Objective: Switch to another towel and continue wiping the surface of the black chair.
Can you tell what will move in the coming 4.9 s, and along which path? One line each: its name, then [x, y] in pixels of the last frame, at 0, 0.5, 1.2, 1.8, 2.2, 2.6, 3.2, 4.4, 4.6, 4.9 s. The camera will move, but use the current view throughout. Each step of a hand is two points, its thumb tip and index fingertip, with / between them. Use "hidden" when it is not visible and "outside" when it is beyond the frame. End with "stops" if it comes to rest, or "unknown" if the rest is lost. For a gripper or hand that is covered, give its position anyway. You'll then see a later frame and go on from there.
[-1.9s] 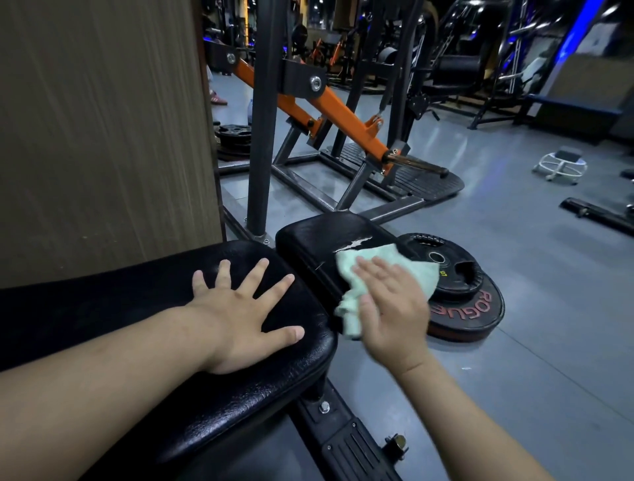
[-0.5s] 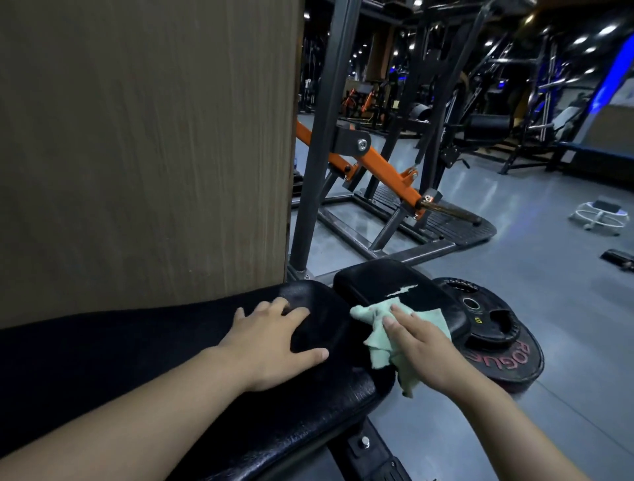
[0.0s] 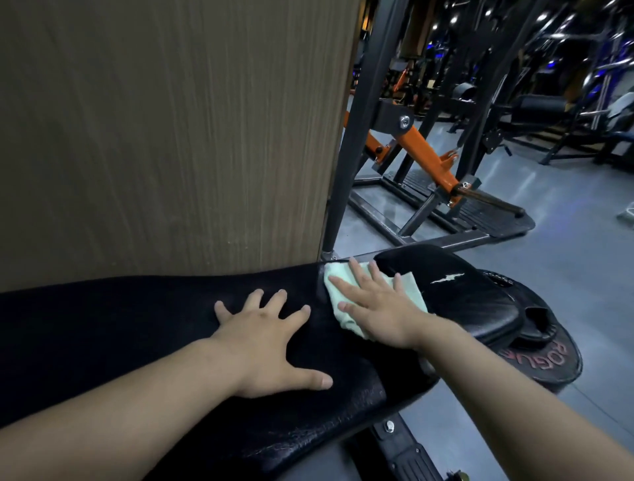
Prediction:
mint green towel: [369, 297] [370, 304] [348, 357] [315, 311] [297, 434] [263, 332] [250, 368] [187, 336] [154, 421] outside
left hand: [329, 383]/[310, 304] [330, 378]/[307, 303] [258, 408]/[249, 314] [257, 413]/[249, 316] [236, 410]/[230, 319] [132, 447]/[149, 331] [136, 447]/[152, 335] outside/[17, 367] outside outside/[1, 379]
right hand: [341, 300]/[330, 274] [337, 307]/[330, 276] [302, 353]/[296, 309] [276, 310]/[274, 277] [246, 459]/[240, 377] [217, 332]/[215, 293] [195, 375]/[198, 321] [136, 342]/[138, 298] [77, 444]/[102, 361] outside

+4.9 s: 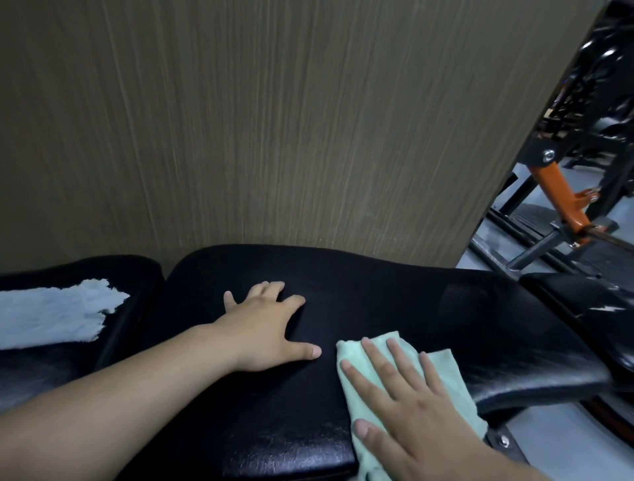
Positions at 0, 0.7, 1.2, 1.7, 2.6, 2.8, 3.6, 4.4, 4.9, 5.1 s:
mint green towel: [404, 402] [357, 284] [369, 416] [350, 309] [298, 425] [289, 373] [277, 321] [241, 303] [226, 308] [192, 390]
left hand: [322, 350]/[305, 294] [320, 353]/[305, 297] [304, 381]/[296, 311] [265, 404]/[269, 312] [210, 403]/[213, 311] [174, 397]/[181, 310] [183, 391]/[183, 312] [133, 368]/[133, 278] [132, 369]/[134, 290] [127, 364]/[128, 292]
right hand: [353, 419]/[347, 378] [322, 285]/[319, 257] [332, 443]/[309, 373] [319, 317]/[306, 282] outside/[224, 405] [251, 399]/[229, 345] [234, 338]/[229, 290] [189, 313]/[200, 267] [176, 322]/[182, 273] [117, 430]/[124, 343]

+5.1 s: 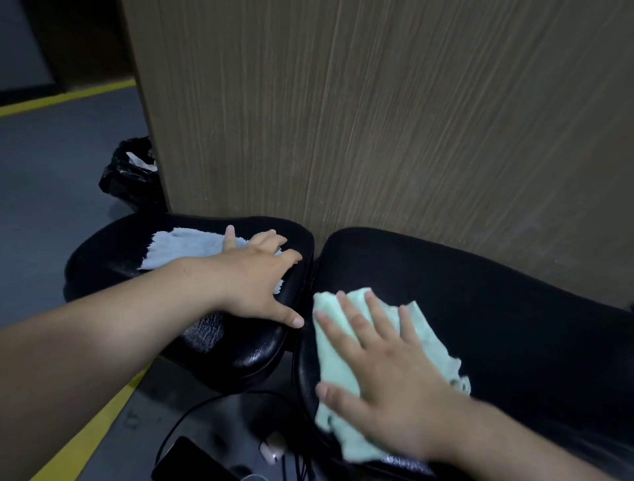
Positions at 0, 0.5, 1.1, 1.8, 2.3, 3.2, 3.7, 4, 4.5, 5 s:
mint green towel: [381, 369] [344, 342] [352, 254] [401, 250] [459, 266] [632, 330] outside outside outside outside
left hand: [304, 322]/[298, 255] [293, 291]/[292, 253] [314, 286]/[309, 242] [391, 287]/[379, 252] [458, 304]/[438, 265] outside/[591, 314] outside outside outside outside
right hand: [315, 383]/[317, 305] [288, 335]/[299, 277] [321, 246]/[315, 231] [382, 231]/[381, 235] [442, 247]/[438, 246] [614, 307]/[603, 313] outside outside outside outside

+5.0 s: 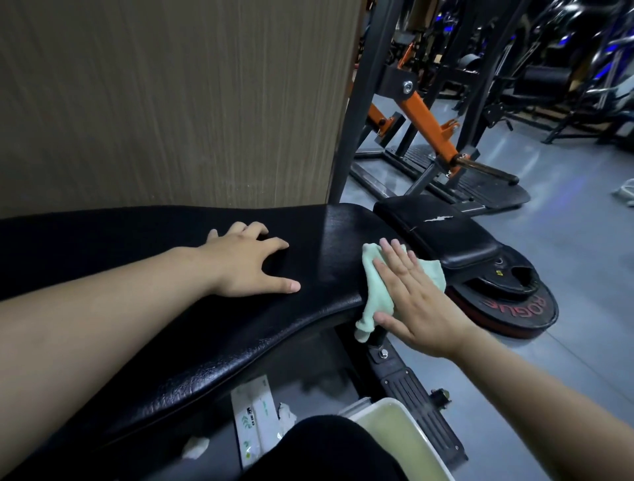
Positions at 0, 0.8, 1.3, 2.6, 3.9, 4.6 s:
mint green towel: [393, 285] [284, 314] [183, 366] [15, 348] [69, 370] [69, 370]
left hand: [300, 284]/[288, 242] [135, 314]/[140, 273] [5, 357]/[30, 313] outside outside outside
right hand: [372, 305]/[377, 255] [234, 375]/[219, 304] [16, 477]/[57, 366] outside outside outside

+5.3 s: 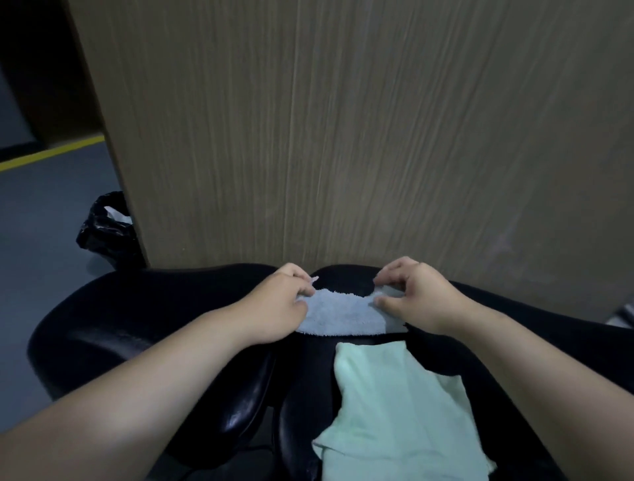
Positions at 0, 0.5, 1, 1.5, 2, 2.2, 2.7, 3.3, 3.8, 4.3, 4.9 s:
mint green towel: [398, 417] [398, 417] [376, 419] [312, 404] [260, 357] [254, 323] [251, 318] [228, 367] [237, 318] [231, 316] [206, 385]
frayed gray-blue cloth: [344, 312] [373, 305] [380, 301] stops
left hand: [302, 297]/[316, 290] [327, 300]/[340, 278] [293, 301]/[299, 274] [236, 325]/[241, 294] [203, 327]/[209, 295] [185, 325]/[189, 293] [160, 313]/[165, 288] [183, 322]/[175, 310] [185, 313]/[205, 280] [179, 314]/[216, 292] [130, 389]/[168, 307]
right hand: [374, 297]/[374, 286] [411, 299]/[414, 271] [359, 467]/[356, 360] [267, 441]/[283, 346] [203, 376]/[237, 303] [197, 329]/[231, 276] [189, 335]/[221, 277] [178, 377]/[207, 309] [186, 326]/[222, 265] [190, 324]/[227, 271] [129, 412]/[170, 309]

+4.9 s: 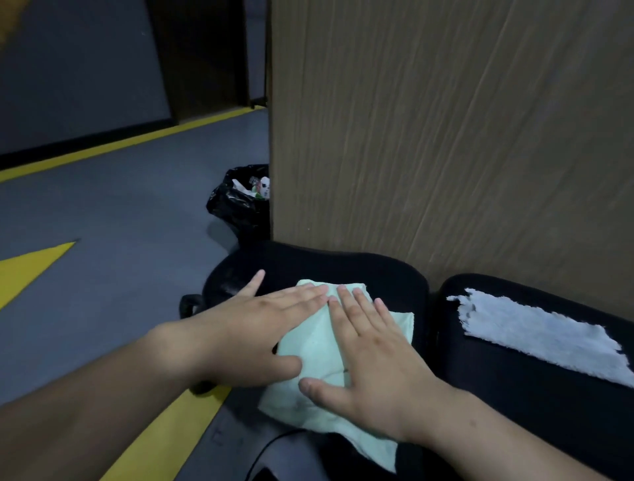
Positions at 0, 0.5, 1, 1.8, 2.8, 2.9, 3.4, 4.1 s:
mint green towel: [335, 367] [283, 292] [304, 340] [280, 321] [255, 262] [255, 260] [322, 257] [385, 271]
left hand: [298, 357]/[331, 287] [251, 285]/[250, 243] [242, 295]/[236, 254] [240, 338]/[227, 246] [243, 343]/[230, 234] [244, 342]/[233, 233] [293, 315]/[280, 249] [355, 338]/[340, 267]
right hand: [303, 380]/[332, 289] [249, 299]/[278, 241] [273, 350]/[288, 272] [252, 328]/[256, 263] [230, 254]/[224, 242] [231, 249]/[229, 242] [308, 251]/[305, 249] [379, 269]/[392, 248]

